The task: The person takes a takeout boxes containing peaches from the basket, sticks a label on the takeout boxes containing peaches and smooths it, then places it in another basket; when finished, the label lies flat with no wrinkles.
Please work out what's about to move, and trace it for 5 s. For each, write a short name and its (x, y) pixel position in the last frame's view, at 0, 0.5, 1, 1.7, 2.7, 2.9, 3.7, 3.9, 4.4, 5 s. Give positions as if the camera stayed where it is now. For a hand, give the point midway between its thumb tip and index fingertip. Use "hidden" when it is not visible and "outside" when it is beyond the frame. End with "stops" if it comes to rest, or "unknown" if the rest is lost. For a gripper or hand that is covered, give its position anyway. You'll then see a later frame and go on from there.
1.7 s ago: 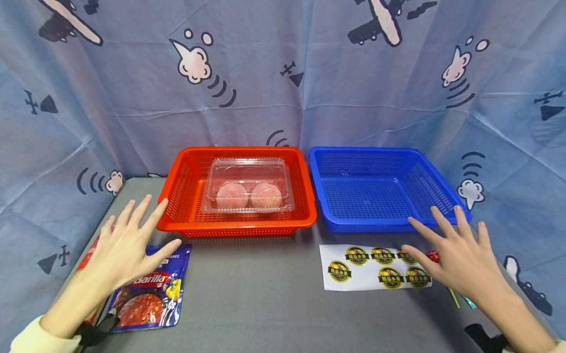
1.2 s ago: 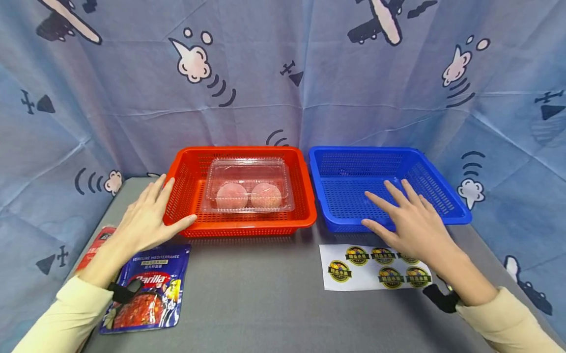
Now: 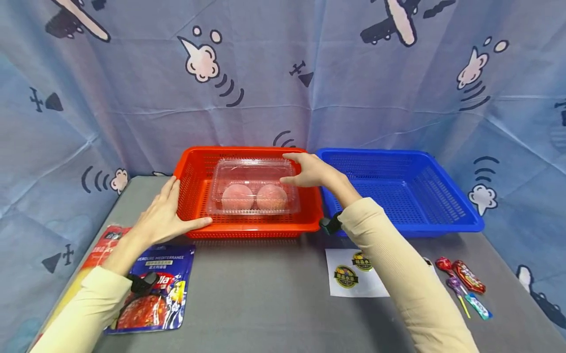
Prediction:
clear plastic takeout box of peaches: (254, 186) (252, 186) (239, 188) (236, 185) (229, 184) (228, 184) (240, 155) (240, 154) (240, 195) (264, 259)
right hand: (292, 168) (285, 181) (275, 179) (281, 180) (274, 179) (272, 177) (295, 160) (297, 164) (309, 202) (332, 254)

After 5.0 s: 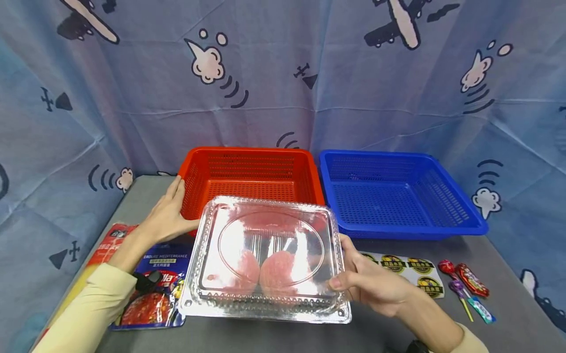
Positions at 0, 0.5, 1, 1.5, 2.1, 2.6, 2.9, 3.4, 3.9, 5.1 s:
clear plastic takeout box of peaches: (267, 258) (269, 277) (269, 288) (266, 278) (268, 278) (268, 278) (269, 278) (273, 278) stops
right hand: (335, 255) (329, 275) (327, 280) (323, 279) (324, 267) (352, 261) (360, 267) (348, 275) stops

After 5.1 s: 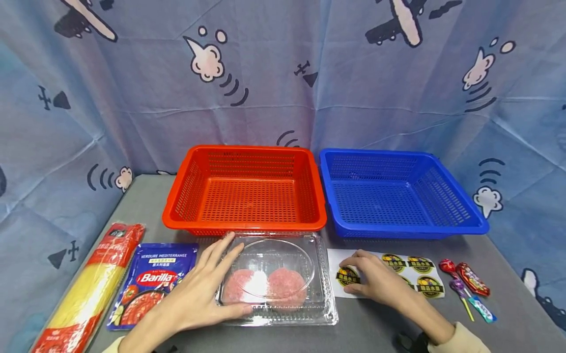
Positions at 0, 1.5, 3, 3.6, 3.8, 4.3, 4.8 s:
round black and yellow label: (348, 277) (347, 279) (347, 269) (350, 264) (347, 258) (300, 259) (266, 261)
right hand: (350, 277) (351, 279) (353, 272) (356, 265) (352, 260) (308, 263) (275, 263)

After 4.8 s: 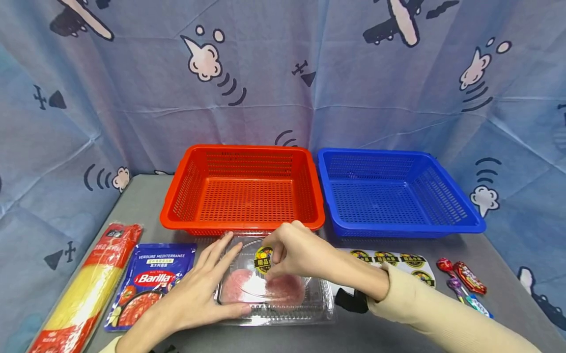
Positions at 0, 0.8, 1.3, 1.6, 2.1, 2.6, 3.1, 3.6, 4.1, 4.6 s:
right hand: (274, 263) (266, 268) (269, 272) (269, 274) (256, 268) (259, 268) (257, 270) (263, 268) (272, 268) (286, 271)

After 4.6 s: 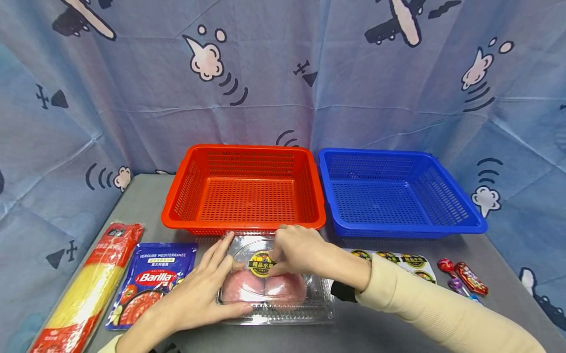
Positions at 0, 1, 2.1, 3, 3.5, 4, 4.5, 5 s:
right hand: (287, 271) (290, 272) (294, 271) (294, 271) (296, 273) (362, 218) (448, 203) (470, 211)

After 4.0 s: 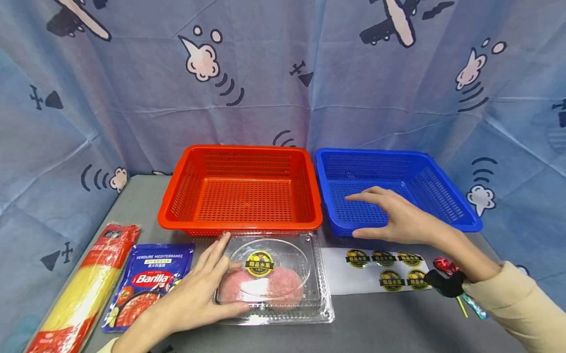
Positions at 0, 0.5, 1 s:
left hand: (255, 289) (255, 290) (248, 268)
right hand: (358, 217) (443, 202) (465, 209)

